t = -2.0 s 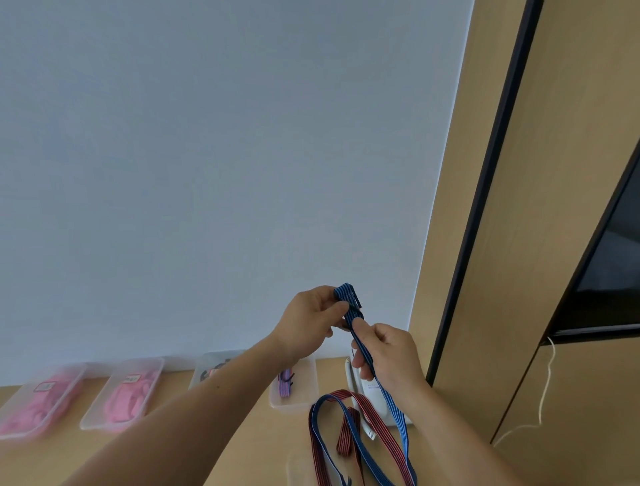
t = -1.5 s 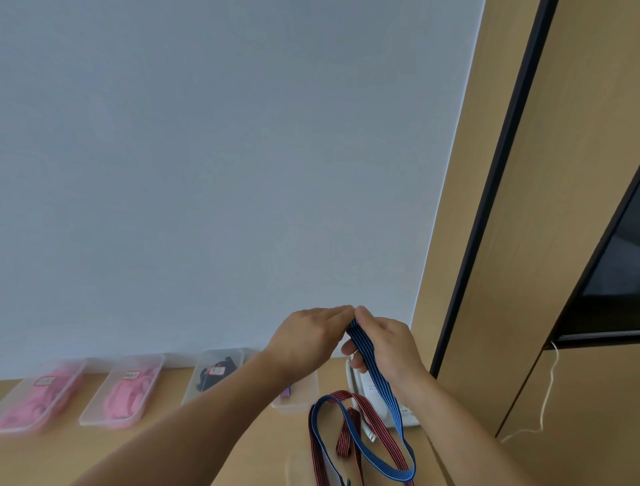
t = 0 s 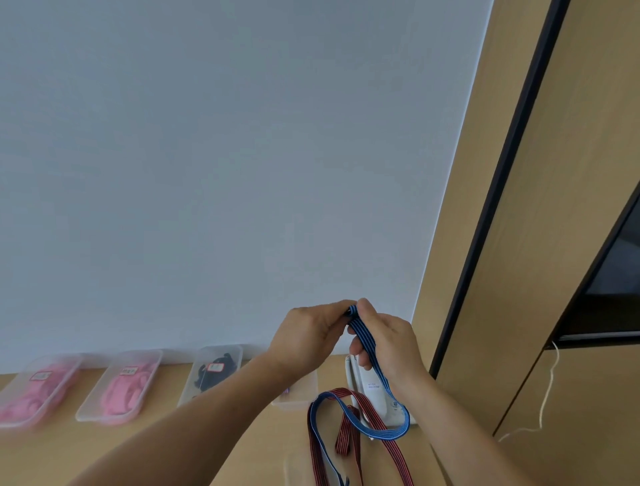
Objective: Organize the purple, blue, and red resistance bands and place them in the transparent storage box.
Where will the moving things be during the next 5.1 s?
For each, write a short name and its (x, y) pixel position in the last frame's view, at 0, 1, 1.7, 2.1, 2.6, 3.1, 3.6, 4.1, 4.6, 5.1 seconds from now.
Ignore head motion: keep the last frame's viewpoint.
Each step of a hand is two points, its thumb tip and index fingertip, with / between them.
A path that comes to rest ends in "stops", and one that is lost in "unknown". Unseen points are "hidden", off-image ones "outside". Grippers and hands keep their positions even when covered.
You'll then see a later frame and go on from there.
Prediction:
blue striped resistance band: (368, 347) (362, 334) (370, 347) (362, 329) (351, 322) (361, 338) (345, 314) (348, 313) (343, 312) (351, 334)
left hand: (347, 312)/(358, 310) (351, 306)/(362, 308) (343, 322)/(361, 307) (334, 302)/(331, 288) (337, 300)/(343, 295) (336, 315)/(349, 299) (328, 308)/(340, 293) (343, 306)/(346, 297) (335, 298)/(337, 282) (326, 313)/(340, 296)
right hand: (363, 299)/(348, 332) (362, 323)/(354, 338) (367, 299)/(347, 333) (365, 301)/(352, 322) (358, 312)/(348, 340) (360, 297)/(343, 335) (349, 321)/(340, 329) (353, 323)/(349, 342) (352, 321)/(344, 341) (347, 297)/(334, 330)

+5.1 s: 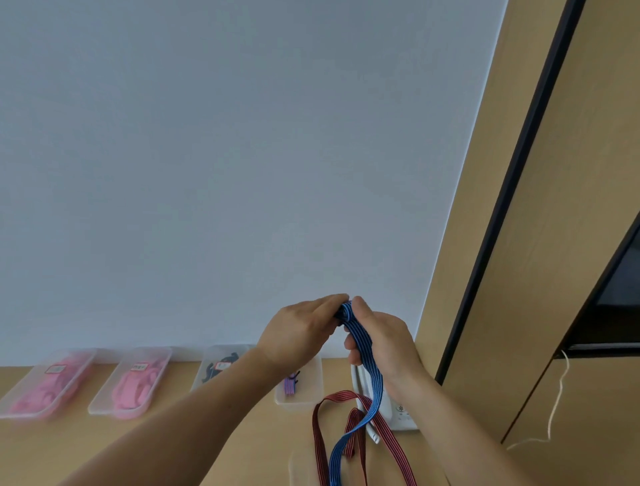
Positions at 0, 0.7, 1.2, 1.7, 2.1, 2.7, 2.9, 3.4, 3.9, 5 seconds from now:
blue striped resistance band: (359, 335) (349, 309) (363, 329) (366, 338) (351, 314) (355, 310) (353, 313) (369, 330) (356, 310) (366, 330)
left hand: (335, 314)/(349, 298) (344, 301)/(340, 288) (347, 311)/(348, 285) (340, 324)/(356, 299) (349, 303)/(363, 324) (353, 305)/(350, 293) (345, 307)/(345, 285) (343, 323)/(363, 299) (347, 293)/(364, 310) (355, 319)/(362, 293)
right hand: (356, 298)/(343, 331) (352, 315)/(346, 339) (367, 298)/(348, 334) (363, 305)/(348, 338) (349, 319)/(348, 329) (360, 315)/(358, 344) (368, 314)/(361, 344) (376, 300)/(356, 336) (354, 315)/(347, 324) (372, 303)/(355, 341)

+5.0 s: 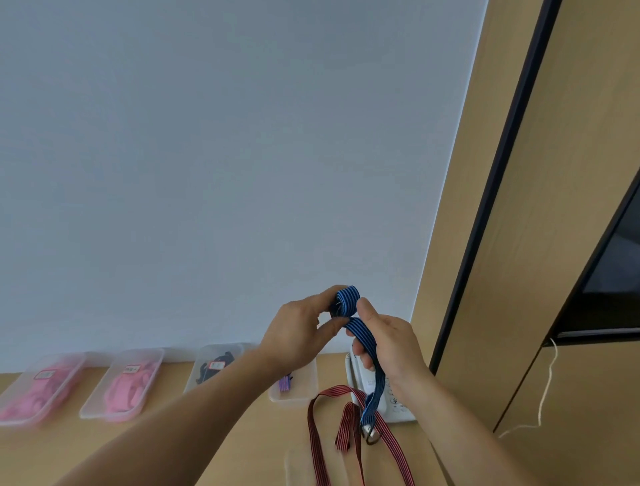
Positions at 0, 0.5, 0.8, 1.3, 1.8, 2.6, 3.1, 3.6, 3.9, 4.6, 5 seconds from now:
blue striped resistance band: (356, 325) (351, 317) (346, 305) (345, 303) (354, 326) (341, 297) (347, 302) (358, 294) (350, 311) (316, 364) (296, 366)
left hand: (345, 314)/(351, 287) (326, 311)/(326, 269) (341, 294)/(352, 309) (343, 307)/(337, 281) (329, 316)/(346, 284) (340, 295)/(333, 277) (336, 314)/(348, 279) (343, 303)/(346, 297) (343, 296)/(351, 295) (308, 343)/(321, 346) (290, 342)/(303, 351)
right hand: (361, 297)/(346, 336) (356, 305)/(347, 330) (349, 314)/(341, 329) (358, 306)/(345, 338) (361, 301)/(339, 326) (346, 323)/(341, 338) (355, 304)/(333, 330) (354, 302)/(356, 301) (347, 322)/(346, 300) (323, 361)/(324, 367) (298, 358)/(305, 366)

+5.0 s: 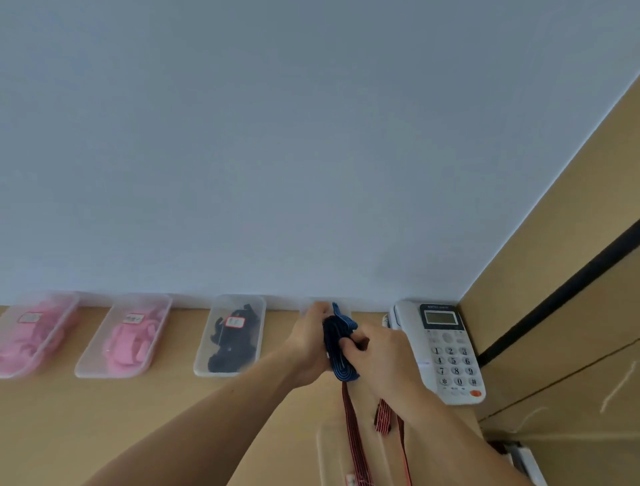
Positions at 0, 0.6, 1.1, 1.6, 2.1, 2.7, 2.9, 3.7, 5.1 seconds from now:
blue striped resistance band: (338, 346) (330, 324) (326, 326) (329, 328) stops
red striped resistance band: (381, 415) (381, 415) (381, 415) (381, 415) (381, 415) (381, 415) (381, 415) (387, 405) (471, 326)
left hand: (333, 316)/(348, 328) (316, 342)/(321, 310) (317, 343)/(324, 314) (315, 337)/(311, 330) (316, 339)/(313, 329) (335, 358)/(335, 331) (346, 391)/(340, 366) (366, 410)/(359, 380) (541, 284)/(541, 305)
right hand: (343, 338)/(351, 348) (332, 315)/(336, 322) (329, 319)/(333, 321) (328, 325)/(336, 326) (330, 326)/(332, 325) (365, 365)/(364, 371) (363, 434)/(370, 438) (406, 408)/(407, 431) (565, 297)/(549, 281)

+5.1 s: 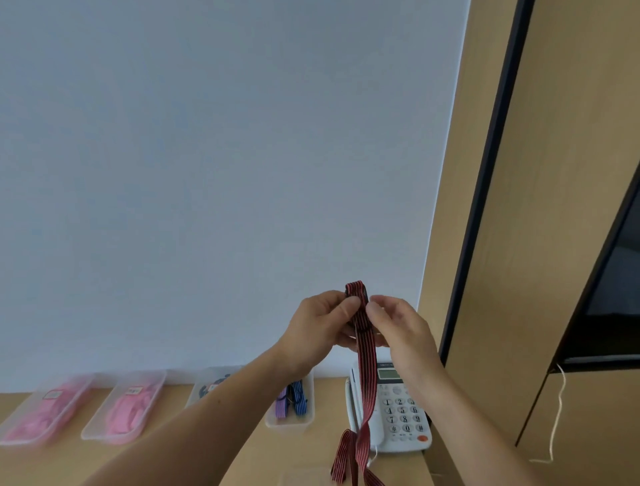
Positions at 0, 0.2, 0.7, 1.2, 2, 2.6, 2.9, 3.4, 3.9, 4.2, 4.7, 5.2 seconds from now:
red striped resistance band: (366, 351) (368, 352) (362, 344) (362, 352) (368, 344) (362, 337) (361, 340) (376, 348) (363, 329) (360, 327) (352, 333) (363, 346)
left hand: (353, 300)/(362, 314) (348, 289)/(360, 302) (343, 298)/(357, 307) (337, 304)/(348, 308) (339, 306)/(346, 283) (350, 310)/(354, 305) (344, 312)/(348, 297) (345, 326)/(368, 311) (344, 305)/(363, 316) (350, 314)/(357, 310) (337, 308)/(342, 297) (341, 319)/(344, 308)
right hand: (367, 306)/(366, 301) (358, 322)/(354, 330) (356, 314)/(351, 337) (355, 323)/(349, 350) (361, 309)/(350, 324) (360, 313)/(356, 347) (359, 321)/(349, 345) (374, 304)/(354, 338) (361, 321)/(352, 332) (355, 326)/(350, 343) (352, 333)/(344, 348) (357, 319)/(347, 348)

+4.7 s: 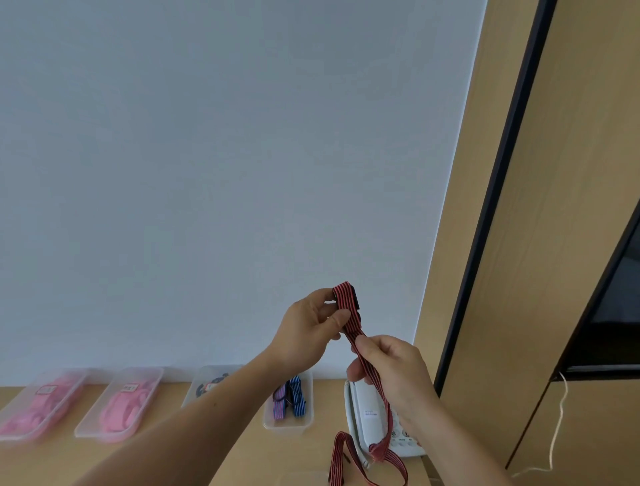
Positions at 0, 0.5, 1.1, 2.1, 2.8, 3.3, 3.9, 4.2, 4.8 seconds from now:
red striped resistance band: (355, 336) (365, 349) (359, 326) (367, 352) (358, 329) (362, 347) (357, 332) (353, 322) (358, 326)
left hand: (343, 311)/(348, 300) (347, 323)/(350, 312) (340, 307)/(353, 314) (340, 332)/(364, 309) (351, 315)/(357, 309) (345, 321)/(352, 304) (335, 322)/(336, 290) (349, 311)/(360, 318) (352, 309)/(360, 311)
right hand: (358, 337)/(349, 352) (364, 323)/(352, 353) (362, 321)/(350, 339) (367, 316)/(350, 346) (355, 335)/(352, 360) (363, 314)/(343, 344) (359, 317)/(347, 336) (357, 324)/(346, 346) (368, 322)/(353, 354)

